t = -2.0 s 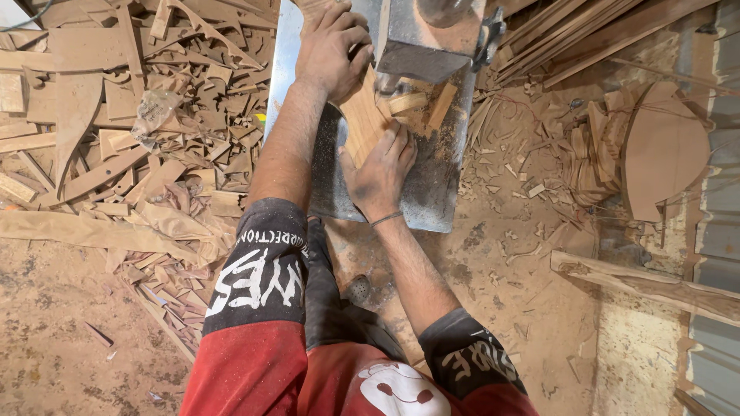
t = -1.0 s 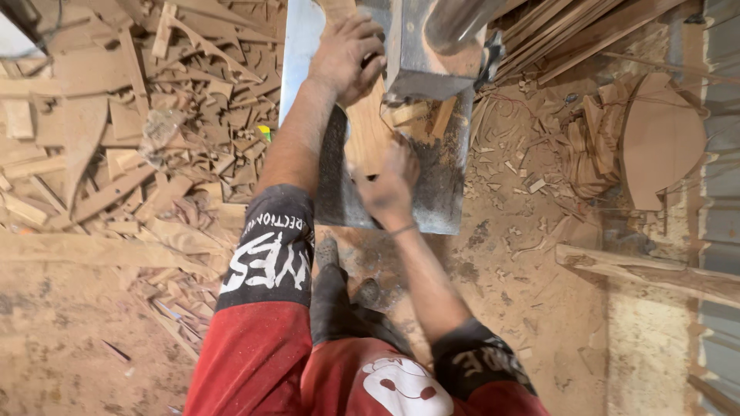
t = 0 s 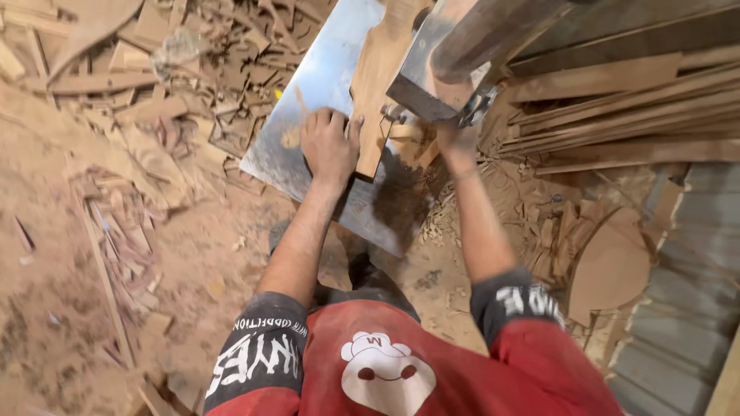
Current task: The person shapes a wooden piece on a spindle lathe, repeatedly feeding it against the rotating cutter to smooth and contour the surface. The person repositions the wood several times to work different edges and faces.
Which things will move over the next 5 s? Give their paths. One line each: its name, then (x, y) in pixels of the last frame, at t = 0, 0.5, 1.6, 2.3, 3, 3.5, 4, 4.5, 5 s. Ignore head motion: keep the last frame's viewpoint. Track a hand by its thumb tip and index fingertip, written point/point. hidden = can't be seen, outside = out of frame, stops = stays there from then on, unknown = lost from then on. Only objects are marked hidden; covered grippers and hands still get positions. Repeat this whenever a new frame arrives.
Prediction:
long contoured wooden board: (384, 58) (377, 81) (374, 66) (377, 72) (378, 72) (379, 74) (383, 72) (387, 68) (392, 61)
left hand: (358, 120)/(346, 119) (361, 109)/(355, 109) (357, 99)/(352, 100) (360, 94)/(354, 96) (362, 89)/(355, 94) (364, 87)/(356, 93) (365, 83)/(356, 89) (368, 82)/(357, 89) (369, 78)/(357, 86)
right hand: (425, 107)/(430, 106) (357, 65)/(370, 37) (354, 54)/(367, 30) (358, 47)/(371, 20) (369, 46)/(385, 23) (371, 47)/(388, 32) (374, 49)/(392, 24) (378, 41)/(397, 14) (383, 48)/(391, 27)

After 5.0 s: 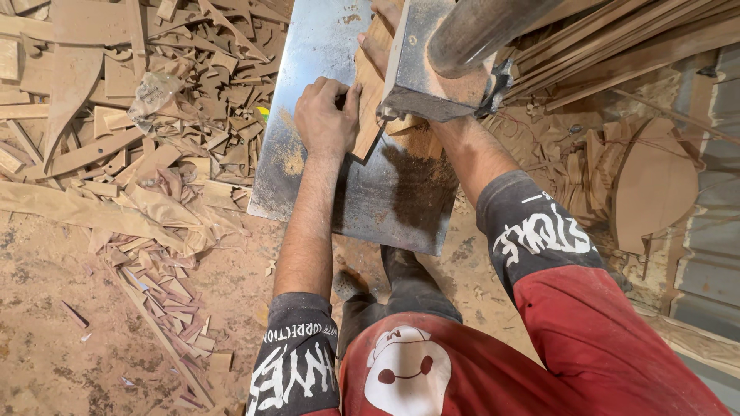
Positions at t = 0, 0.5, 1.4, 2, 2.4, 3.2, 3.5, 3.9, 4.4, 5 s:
long contoured wooden board: (376, 60) (375, 55) (378, 47) (380, 55) (361, 86) (296, 162) (295, 204) (331, 259) (425, 289) (446, 289)
small wooden offcuts: (410, 129) (410, 129) (410, 129) (410, 129) (410, 129) (453, 206) hidden hidden hidden hidden
left hand: (356, 87)/(345, 99) (355, 86)/(343, 99) (359, 84)/(346, 96) (365, 93)/(350, 105) (326, 152)/(312, 164) (279, 278)/(269, 274) (320, 335)/(309, 325) (331, 366)/(330, 343) (335, 177)/(325, 183) (357, 157)/(345, 163)
right hand: (363, 50)/(365, 23) (362, 48)/(364, 26) (365, 35)/outside (504, 57)/(514, 25) (490, 129)/(485, 110) (459, 269)/(474, 239) (380, 328)/(405, 281) (398, 385)/(426, 329) (493, 386)/(518, 338) (408, 301)/(446, 246)

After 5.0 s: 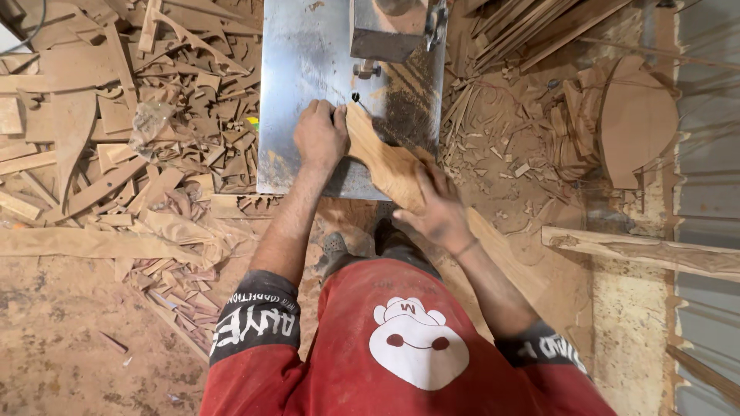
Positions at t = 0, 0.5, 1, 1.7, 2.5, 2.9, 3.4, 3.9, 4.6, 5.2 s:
long contoured wooden board: (434, 202) (434, 199) (428, 199) (419, 198) (394, 207) (392, 207) (388, 208) (382, 204) (393, 195) (404, 184)
left hand: (340, 108)/(331, 117) (342, 88)/(333, 108) (338, 86)/(330, 104) (336, 81)/(330, 97) (335, 72)/(318, 41) (334, 71)/(321, 41) (336, 73)/(327, 43) (335, 69)/(327, 39) (330, 68)/(324, 40) (329, 67)/(324, 40)
right hand: (404, 217)/(426, 164) (399, 203)/(416, 154) (396, 197)/(412, 147) (390, 194)/(407, 146) (362, 198)/(390, 156) (361, 198)/(388, 156) (359, 201)/(387, 160) (357, 196)/(383, 154) (365, 193)/(386, 149) (372, 186)/(391, 143)

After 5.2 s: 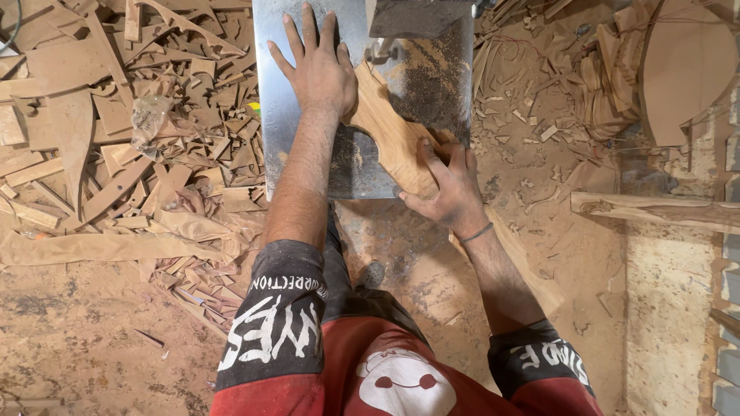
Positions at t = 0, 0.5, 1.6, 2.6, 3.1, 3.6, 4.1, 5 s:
long contoured wooden board: (442, 191) (443, 192) (468, 159) (470, 150) (471, 150) (473, 141) (472, 140) (434, 175)
left hand: (339, 50)/(329, 15) (339, 47)/(330, 12) (333, 45)/(320, 15) (328, 45)/(315, 15) (329, 44)/(315, 14) (325, 43)/(310, 14) (327, 36)/(311, 9) (338, 22)/outside
right hand: (404, 196)/(425, 142) (405, 195)/(425, 139) (428, 182)/(436, 122) (431, 170)/(434, 109) (432, 170)/(435, 108) (435, 161)/(433, 101) (433, 159)/(434, 99) (399, 175)/(421, 120)

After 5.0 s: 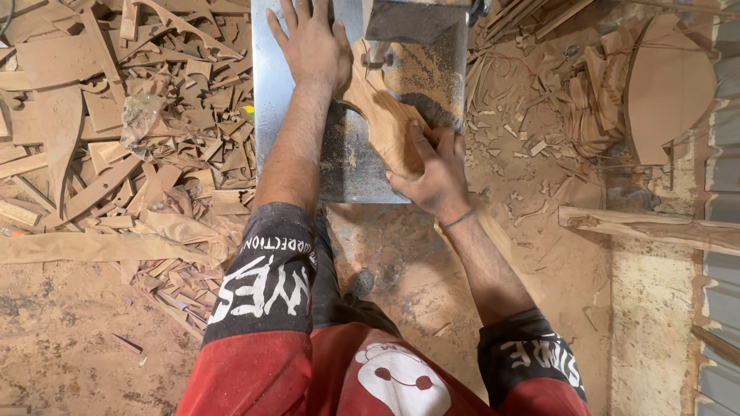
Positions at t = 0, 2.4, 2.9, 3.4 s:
long contoured wooden board: (425, 179) (386, 194) (376, 204) (373, 199)
right hand: (391, 178)/(414, 124) (356, 178)/(399, 130) (345, 193)/(388, 141) (343, 183)/(386, 134)

